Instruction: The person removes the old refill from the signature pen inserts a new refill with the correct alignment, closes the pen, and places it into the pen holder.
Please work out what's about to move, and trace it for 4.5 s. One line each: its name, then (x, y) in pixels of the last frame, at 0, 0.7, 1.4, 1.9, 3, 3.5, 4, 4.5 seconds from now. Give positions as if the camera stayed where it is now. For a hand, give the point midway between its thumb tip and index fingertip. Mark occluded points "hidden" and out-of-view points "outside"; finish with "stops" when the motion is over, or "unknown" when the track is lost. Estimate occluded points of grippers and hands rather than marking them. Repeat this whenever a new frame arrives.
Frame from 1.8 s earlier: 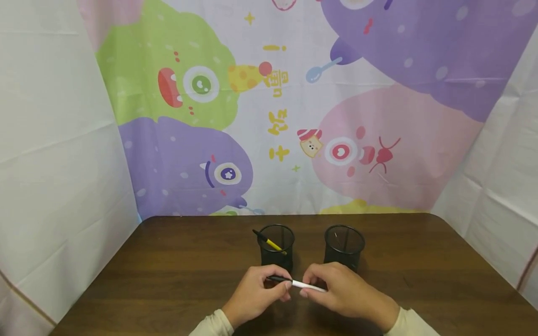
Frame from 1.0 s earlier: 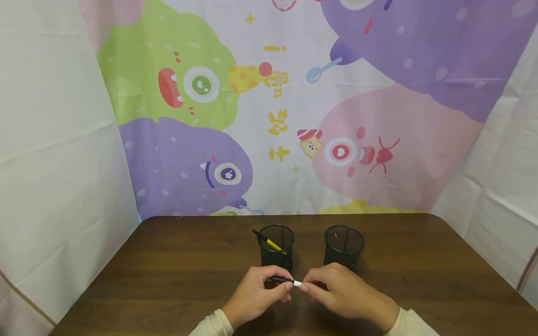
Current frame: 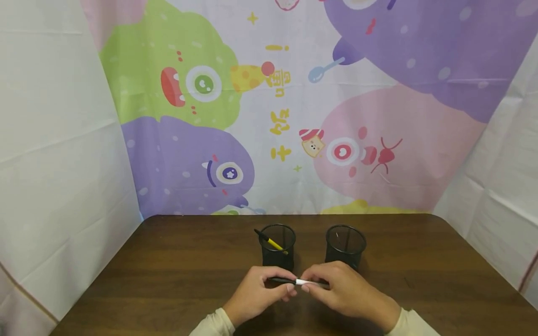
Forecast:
white pen barrel: (312, 283) (312, 284) (313, 282) (315, 281) (318, 277) (321, 276) (324, 274) (325, 273)
black pen grip section: (282, 279) (281, 279) (277, 279) (275, 277) (272, 275) stops
left hand: (292, 277) (290, 278) (287, 278) (286, 276) (283, 274) (283, 271) stops
right hand: (297, 280) (297, 281) (299, 280) (301, 278) (304, 274) (308, 273) (310, 272) (312, 271)

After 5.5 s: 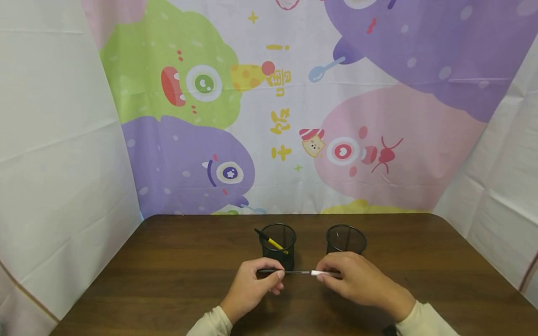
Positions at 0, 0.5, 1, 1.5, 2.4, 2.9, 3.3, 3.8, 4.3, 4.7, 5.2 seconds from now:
white pen barrel: (326, 273) (325, 275) (323, 277) (321, 280) (319, 289) (320, 291) (319, 292) (319, 292) (319, 293) (321, 296) (322, 298)
right hand: (312, 271) (312, 272) (311, 275) (311, 277) (313, 286) (314, 288) (314, 289) (314, 289) (315, 291) (318, 294) (317, 295)

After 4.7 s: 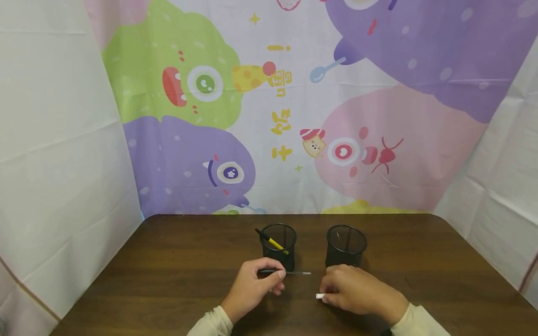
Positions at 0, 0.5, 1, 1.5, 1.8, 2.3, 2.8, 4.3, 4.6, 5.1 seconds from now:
thin pen refill: (293, 273) (293, 273) (293, 273) (293, 274) (294, 274) (294, 274) (294, 274) (299, 280) stops
left hand: (282, 268) (282, 268) (282, 268) (283, 269) (283, 269) (283, 269) (283, 269) (289, 274) stops
right hand: (318, 294) (317, 295) (317, 293) (314, 288) (312, 287) (310, 284) (309, 283) (301, 276) stops

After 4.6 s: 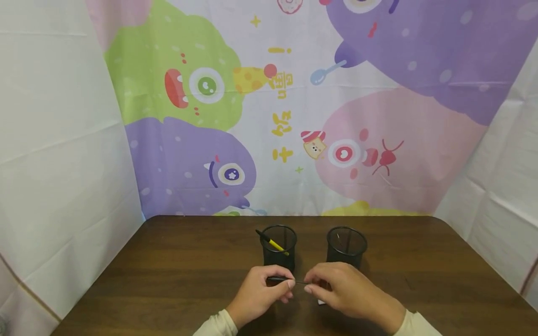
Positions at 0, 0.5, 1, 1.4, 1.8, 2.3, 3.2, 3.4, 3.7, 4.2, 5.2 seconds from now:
black pen grip section: (279, 278) (279, 279) (279, 279) (278, 279) (276, 278) (275, 276) (272, 275) (272, 275) (271, 274) (269, 273) (267, 271)
left hand: (291, 276) (291, 277) (290, 277) (289, 277) (288, 276) (286, 274) (284, 272) (284, 271) (283, 272) (280, 270) (278, 268)

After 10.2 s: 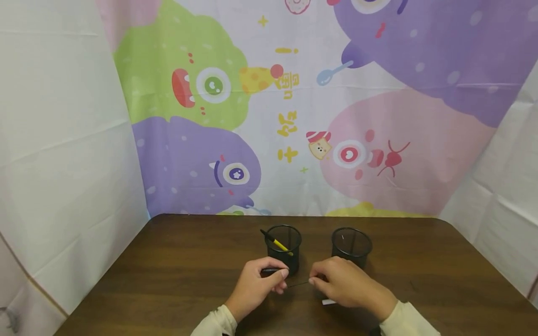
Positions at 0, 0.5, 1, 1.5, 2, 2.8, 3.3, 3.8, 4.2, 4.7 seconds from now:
right hand: (306, 276) (302, 276) (300, 279) (302, 278) (300, 277) (304, 270) (307, 268) (310, 257) (319, 243) (331, 237)

